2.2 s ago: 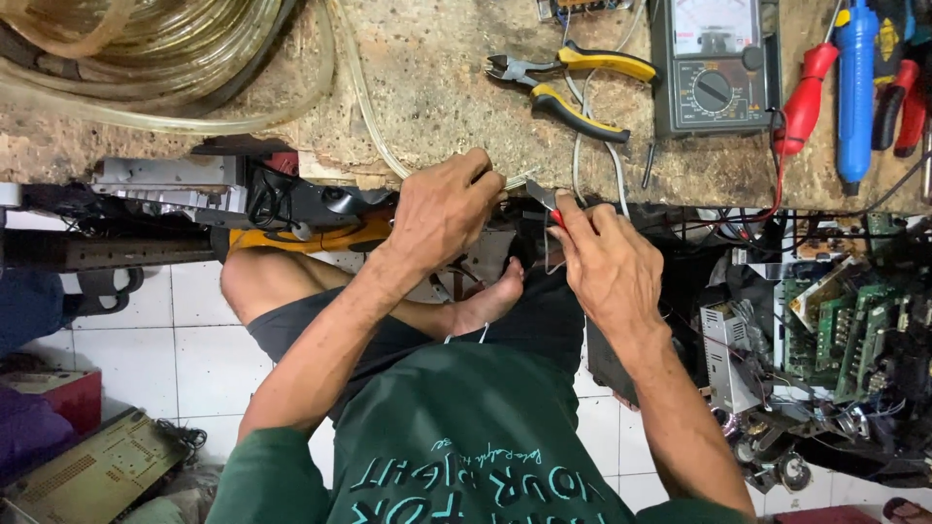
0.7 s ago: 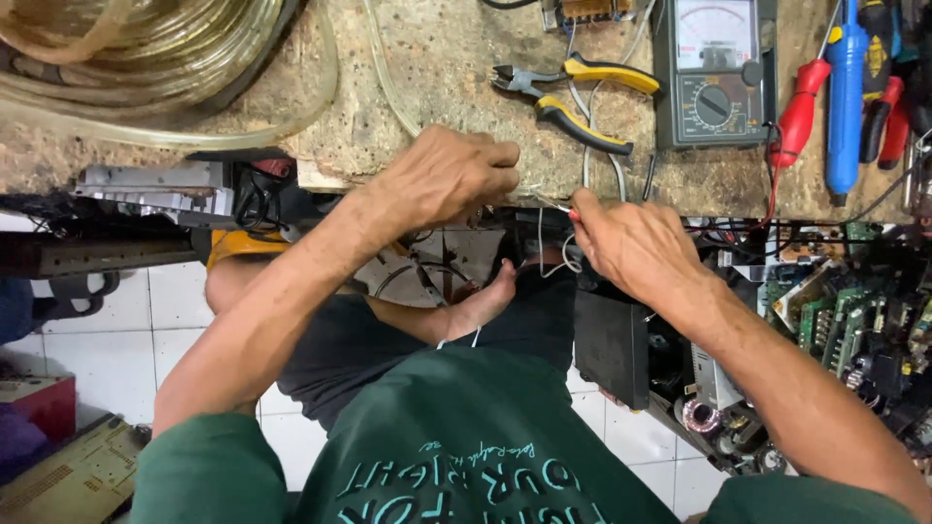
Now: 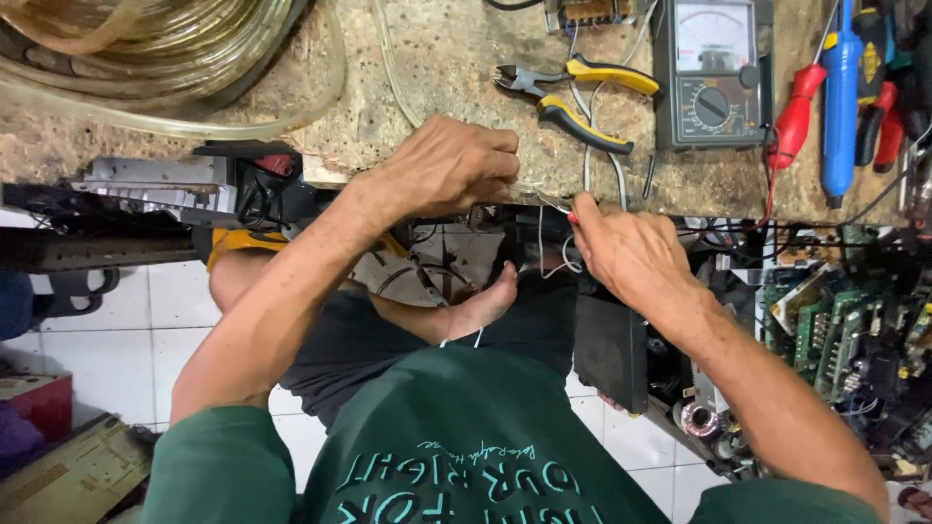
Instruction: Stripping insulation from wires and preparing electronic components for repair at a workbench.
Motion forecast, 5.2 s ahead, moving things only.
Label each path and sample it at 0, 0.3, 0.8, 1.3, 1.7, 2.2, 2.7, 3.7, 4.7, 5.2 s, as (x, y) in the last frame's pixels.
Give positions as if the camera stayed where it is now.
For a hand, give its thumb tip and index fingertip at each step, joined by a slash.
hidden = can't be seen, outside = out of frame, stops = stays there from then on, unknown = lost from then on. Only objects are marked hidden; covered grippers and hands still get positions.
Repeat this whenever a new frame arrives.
red utility knife: (572, 217) (574, 219) (598, 162) (468, 65) (468, 87) stops
yellow and black cutting pliers: (571, 99) (571, 99) (571, 99) (571, 99) (582, 94) (682, 124) (596, 191) (582, 192) (546, 259) (609, 183)
clear rope light strand: (408, 116) (406, 113) (373, 104) (374, 109) (380, 119) (380, 125) (382, 131) (383, 137) (396, 149) (401, 140)
left hand: (506, 179)/(507, 187) (503, 172)/(499, 187) (485, 176)/(473, 169) (480, 178)/(481, 166) (499, 170)/(504, 156) (501, 174)/(500, 161) (503, 177)/(508, 155) (495, 174)/(498, 161) (502, 207)/(514, 184) (514, 194)/(518, 172)
right hand: (582, 235)/(588, 228) (588, 239)/(592, 229) (575, 182)/(592, 150) (479, 64)/(472, 10) (561, 135)/(599, 119) (698, 148)/(694, 169) (615, 207)/(616, 195) (606, 208)/(604, 200) (551, 288)/(532, 304) (587, 212)/(605, 227)

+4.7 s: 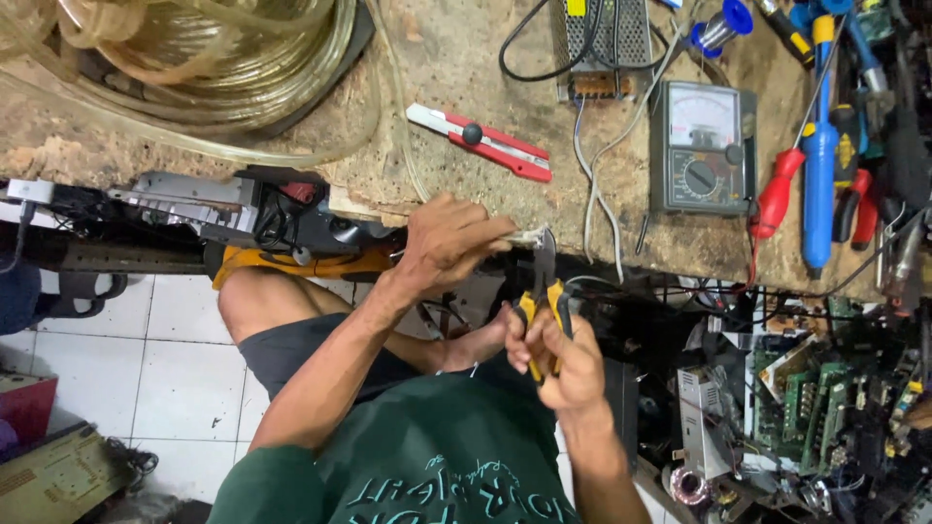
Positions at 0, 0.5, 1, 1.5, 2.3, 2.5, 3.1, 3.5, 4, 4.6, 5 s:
yellow and black cutting pliers: (545, 298) (607, 235) (600, 162) stops
left hand: (507, 246)/(520, 227) (520, 235)/(525, 216) (531, 220)/(531, 203) (533, 222)/(533, 206) (533, 223)/(530, 212) (532, 223)/(531, 211) (528, 225)/(528, 213) (526, 230)/(529, 216) (525, 233)/(530, 216) (521, 237)/(532, 220) (520, 242)/(538, 222)
right hand: (547, 326)/(528, 340) (585, 258)/(601, 274) (602, 199)/(602, 196) (543, 213)/(557, 212) (547, 214)/(555, 223) (550, 217)/(559, 222) (555, 213)/(560, 204) (552, 213)/(555, 212) (559, 213)/(560, 210) (559, 223)/(553, 225) (551, 235)/(552, 237)

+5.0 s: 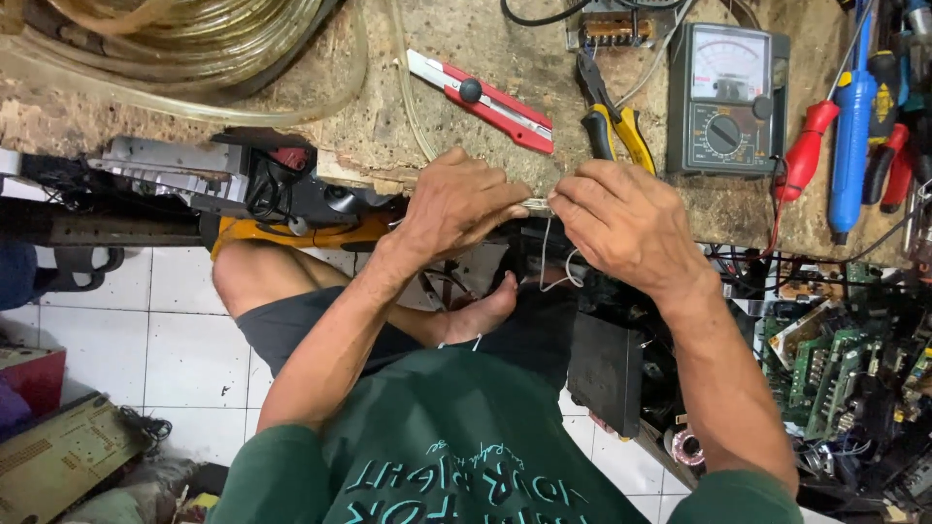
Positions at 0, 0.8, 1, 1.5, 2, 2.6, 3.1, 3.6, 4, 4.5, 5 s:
left hand: (523, 211)/(542, 189) (523, 222)/(528, 208) stops
right hand: (556, 204)/(558, 206) (557, 212)/(563, 222) (567, 208)/(559, 213) (551, 217)/(555, 223) (547, 215)/(561, 226) (550, 217)/(547, 220) (574, 202)/(553, 206) (552, 220)/(557, 205) (557, 221)/(557, 228) stops

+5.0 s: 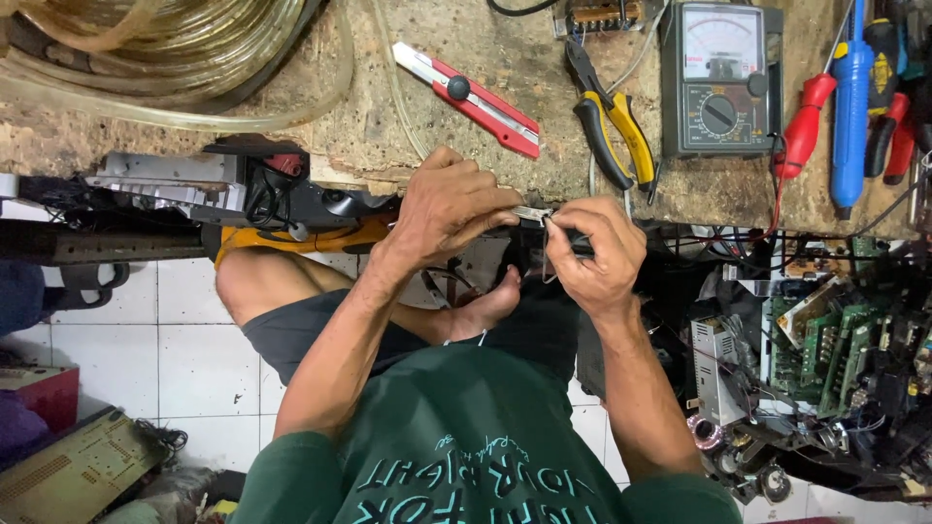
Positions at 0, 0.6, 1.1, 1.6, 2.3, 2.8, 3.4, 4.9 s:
clear rope light strand: (412, 143) (422, 150) (427, 153) (429, 152) (430, 152) (429, 156) (419, 149) (444, 130)
left hand: (515, 217)/(521, 201) (512, 218)/(519, 196) (507, 223)/(517, 202) (516, 224)/(521, 209) (517, 224)/(522, 208) (507, 224)/(513, 212) (458, 213)/(481, 217) (425, 181)/(457, 203)
right hand: (550, 216)/(554, 218) (541, 217)/(547, 218) (535, 225)/(537, 223) (549, 227)/(542, 223) (534, 235)/(543, 226) (513, 232)/(527, 224) (494, 202)/(509, 185) (440, 185)/(450, 172)

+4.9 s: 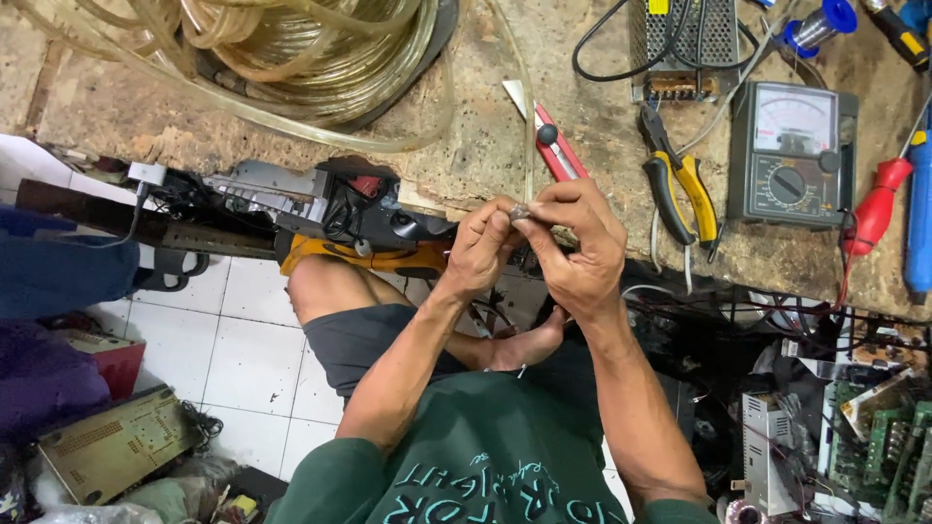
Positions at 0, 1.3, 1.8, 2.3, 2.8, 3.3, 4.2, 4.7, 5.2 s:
clear rope light strand: (527, 167) (531, 174) (532, 166) (533, 146) (533, 143) (531, 146) (535, 153) stops
left hand: (501, 210)/(526, 234) (489, 236)/(499, 229) (491, 220)/(503, 217) (496, 195)/(501, 182) (495, 186)/(507, 180) (496, 196)/(507, 186) (473, 215)/(473, 213) (477, 211)/(487, 201) (476, 210)/(477, 213)
right hand: (520, 213)/(531, 202) (513, 228)/(515, 239) (514, 216)/(516, 198) (516, 195)/(518, 191) (522, 191)/(520, 186) (513, 204)/(513, 196) (494, 216)/(493, 209) stops

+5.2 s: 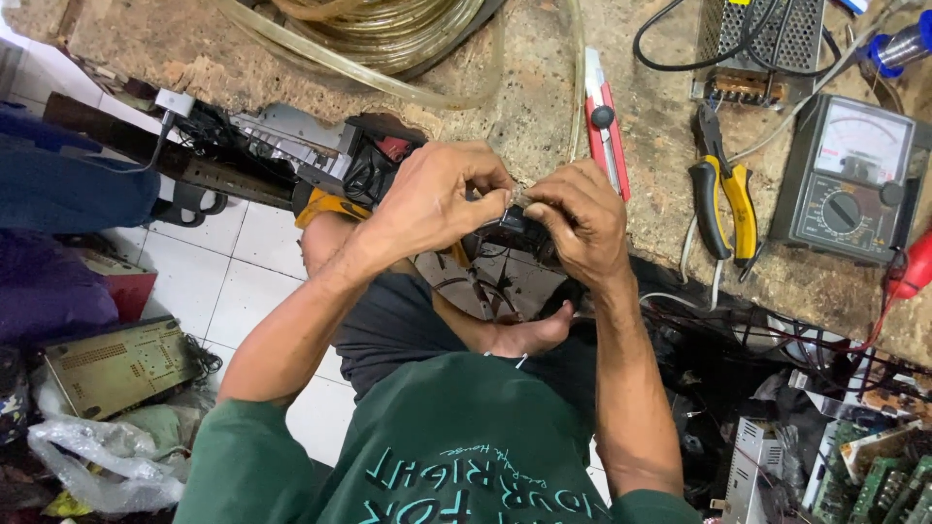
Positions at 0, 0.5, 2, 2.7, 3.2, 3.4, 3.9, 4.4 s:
clear rope light strand: (572, 143) (573, 137) (566, 127) (554, 131) (552, 133) (551, 133) (552, 132) (555, 121)
left hand: (505, 193)/(506, 197) (515, 195)/(529, 166) (550, 189)/(578, 171) (539, 178)/(565, 195) (545, 177)/(574, 197) (545, 177)/(572, 196) (549, 174)/(574, 197) (557, 156)/(580, 189)
right hand: (525, 203)/(525, 194) (545, 199)/(540, 191) (562, 192)/(568, 188) (589, 163)/(580, 159) (594, 159)/(577, 171) (595, 155)/(578, 173) (586, 161)/(575, 163) (599, 152)/(582, 163)

